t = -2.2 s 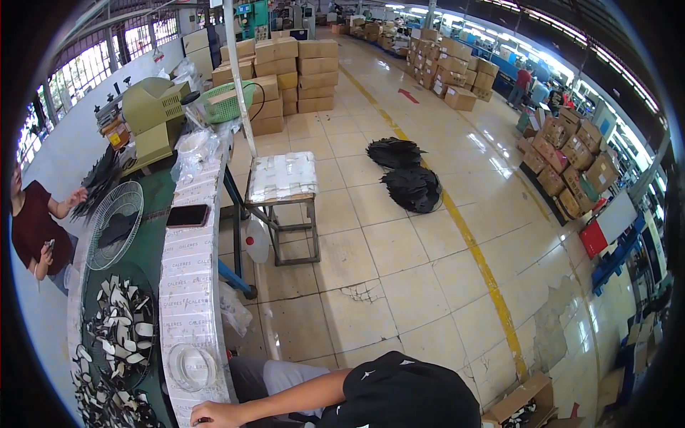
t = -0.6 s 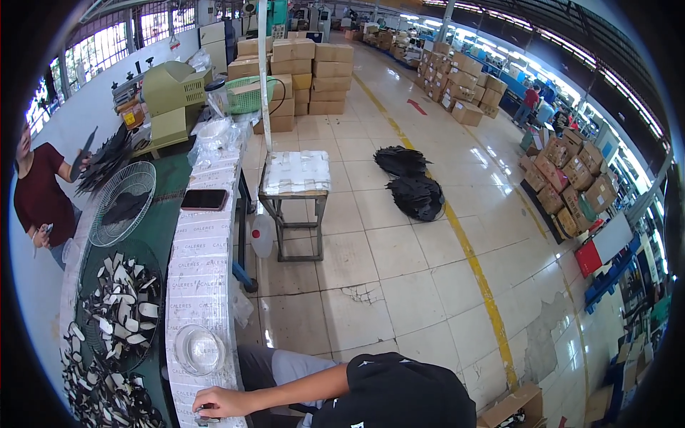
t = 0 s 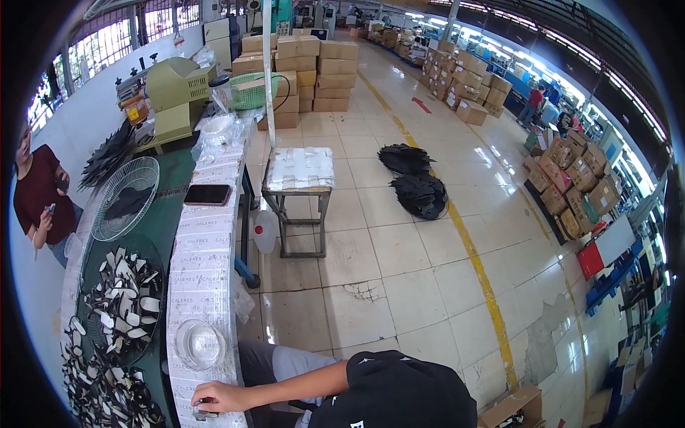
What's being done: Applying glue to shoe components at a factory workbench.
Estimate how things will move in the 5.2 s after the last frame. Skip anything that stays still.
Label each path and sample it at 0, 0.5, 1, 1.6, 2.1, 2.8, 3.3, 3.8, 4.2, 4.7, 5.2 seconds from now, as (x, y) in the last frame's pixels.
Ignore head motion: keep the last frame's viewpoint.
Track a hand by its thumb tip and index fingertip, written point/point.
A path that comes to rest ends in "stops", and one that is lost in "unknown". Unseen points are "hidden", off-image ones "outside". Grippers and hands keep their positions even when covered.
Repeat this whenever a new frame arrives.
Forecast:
small grey glue brush: (204, 411) (207, 412) (213, 392) (204, 406) (206, 407) (204, 409) (205, 409) (205, 410) (205, 410) (201, 412) (215, 420)
right hand: (202, 408)/(197, 404) (210, 402)/(204, 398) (214, 386)/(205, 385) (201, 397)/(196, 397) (203, 399)/(198, 397) (203, 400)/(199, 399) (201, 400)/(199, 399) (203, 401)/(200, 400) (203, 401)/(199, 400) (204, 407)/(198, 403) (222, 413)/(206, 407)

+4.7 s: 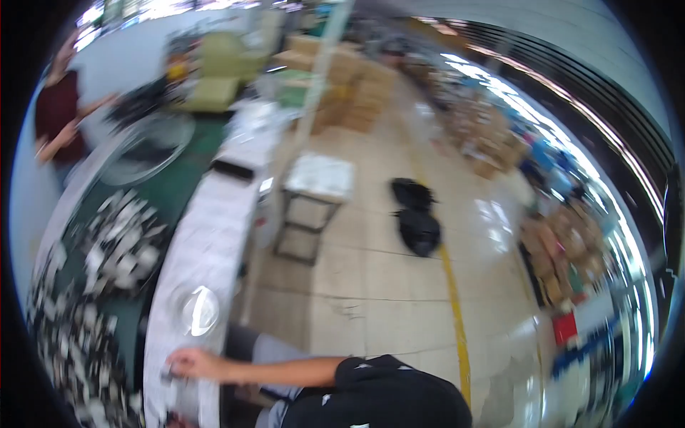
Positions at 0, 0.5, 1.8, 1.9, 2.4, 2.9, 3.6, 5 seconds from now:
small grey glue brush: (171, 373) (196, 386) (201, 381) (201, 372) (202, 380) (200, 386) (218, 391) (194, 387)
black and white shoe heel: hidden (186, 396) (187, 388) (188, 386) (177, 397) (167, 400) (172, 395) (196, 401)
left hand: outside/(170, 418) (184, 409)/(185, 398) (185, 400)/(185, 391) (185, 399)/(185, 388) (178, 404)/(183, 394) (169, 411)/(176, 400) (171, 407)/(169, 392) (200, 410)/(195, 403)
right hand: (177, 369)/(170, 363) (208, 379)/(192, 369) (205, 370)/(192, 365) (205, 361)/(193, 356) (206, 366)/(193, 362) (204, 373)/(191, 371) (224, 374)/(210, 374) (205, 389)/(189, 386)

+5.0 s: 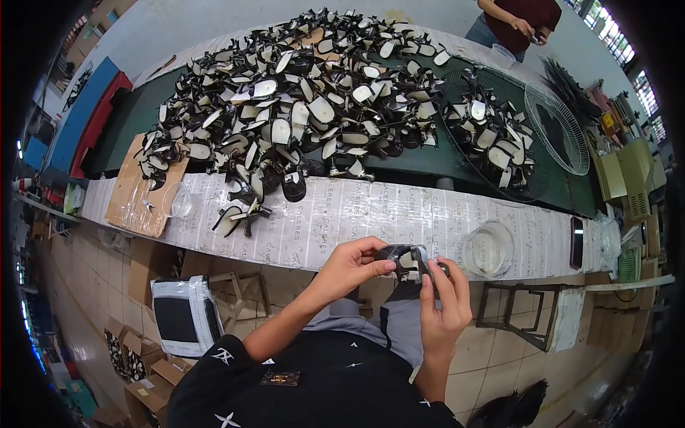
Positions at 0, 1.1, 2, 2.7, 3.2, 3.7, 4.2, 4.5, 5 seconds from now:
small grey glue brush: (430, 266) (418, 274) (441, 268) (428, 214) (408, 214) (404, 211) (403, 205) (393, 207) (422, 216)
black and white shoe heel: (399, 260) (396, 253) (397, 253) (345, 286) hidden hidden hidden hidden hidden
black and white shoe heel: hidden hidden hidden hidden hidden hidden hidden (309, 156) (302, 228)
left hand: (391, 265)/(393, 256) (386, 248)/(388, 254) (381, 244)/(388, 251) (316, 262)/(361, 274) (474, 101)/(470, 88) (315, 126)/(310, 98) (282, 76)/(299, 78) (313, 153)/(320, 158) (295, 232)/(289, 230)
right hand: (428, 277)/(433, 262) (425, 282)/(433, 267) (441, 280)/(451, 267) (439, 218)/(437, 207) (419, 219)/(418, 209) (415, 215)/(413, 204) (415, 205)/(412, 197) (400, 205)/(398, 197) (440, 218)/(435, 208)

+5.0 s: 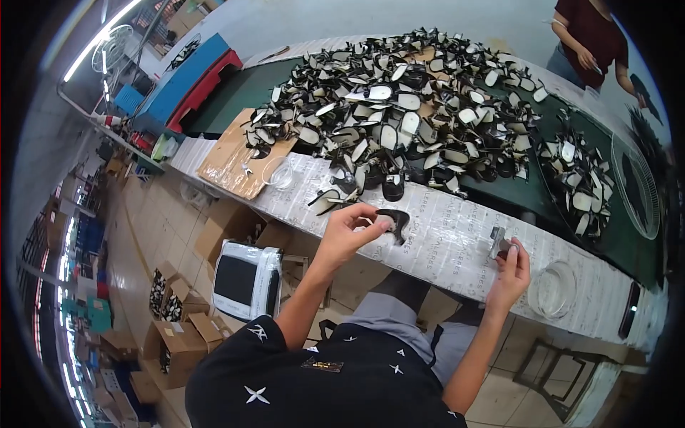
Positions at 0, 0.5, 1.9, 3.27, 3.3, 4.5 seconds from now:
small grey glue brush: (500, 244) (488, 251) (477, 290) (468, 291) (467, 291) (485, 294)
black and white shoe heel: (393, 224) (412, 251) (454, 273) (456, 274) stops
left hand: (385, 226)/(381, 223) (414, 239)/(424, 246) (446, 271)/(454, 273) (449, 269)/(456, 275) stops
right hand: (515, 249)/(513, 240) (502, 261)/(502, 250) (485, 301)/(491, 286) (474, 301)/(483, 287) (473, 301)/(482, 286) (490, 305)/(500, 291)

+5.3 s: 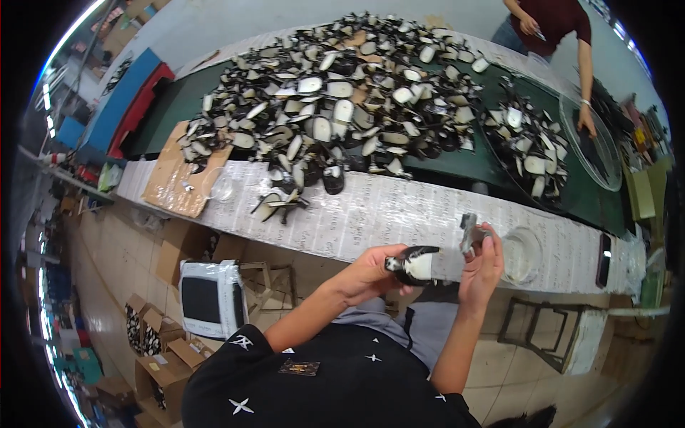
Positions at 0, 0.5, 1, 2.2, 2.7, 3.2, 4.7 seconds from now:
small grey glue brush: (472, 234) (447, 225) (443, 226) (447, 227) (451, 227) (453, 225) (447, 275)
black and white shoe heel: (269, 204) (269, 204) (269, 204) (297, 185) (408, 227) (411, 234) (432, 255)
left hand: (399, 261)/(419, 259) (414, 263)/(426, 269) (459, 165)/(457, 122) (284, 184)/(288, 182) (407, 251)/(424, 249) (406, 232)/(410, 221) (420, 257)/(424, 245)
right hand: (488, 240)/(484, 225) (461, 228)/(459, 217) (459, 229)/(457, 219) (464, 229)/(461, 219) (466, 231)/(463, 220) (467, 230)/(464, 219) (459, 283)/(463, 268)

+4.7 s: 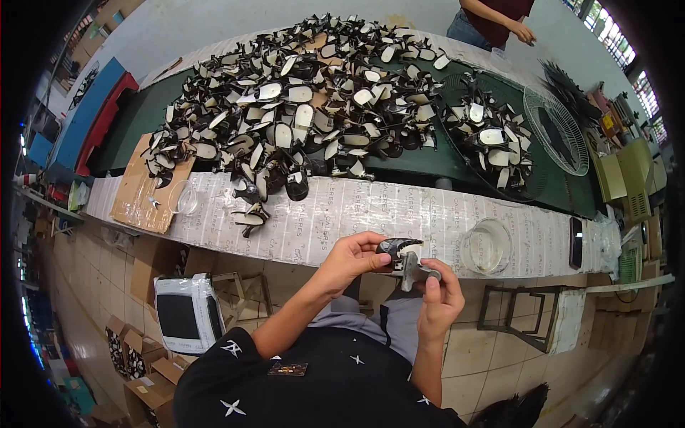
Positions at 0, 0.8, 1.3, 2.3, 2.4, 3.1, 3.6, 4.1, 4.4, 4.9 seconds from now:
small grey glue brush: (415, 272) (418, 262) (440, 261) (437, 255) (439, 257) (419, 263) (425, 266) (434, 263) (419, 264) (427, 226)
black and white shoe heel: (398, 254) (402, 254) (406, 256) (404, 253) (404, 252) (404, 248) (403, 249) (405, 250) (405, 255) (370, 272)
left hand: (387, 257)/(390, 244) (392, 258)/(394, 247) (390, 258)/(392, 248) (391, 258)/(393, 249) (390, 256)/(393, 248) (390, 247)/(393, 246) (387, 245)/(390, 245) (386, 245)/(389, 246) (389, 249)/(393, 249) (367, 267)/(389, 258)
right hand: (428, 279)/(431, 263) (425, 274)/(430, 260) (446, 272)/(454, 258) (440, 267)/(447, 253) (445, 268)/(452, 253) (428, 272)/(433, 257) (433, 275)/(441, 261) (442, 272)/(449, 258) (436, 267)/(436, 254) (448, 229)/(442, 216)

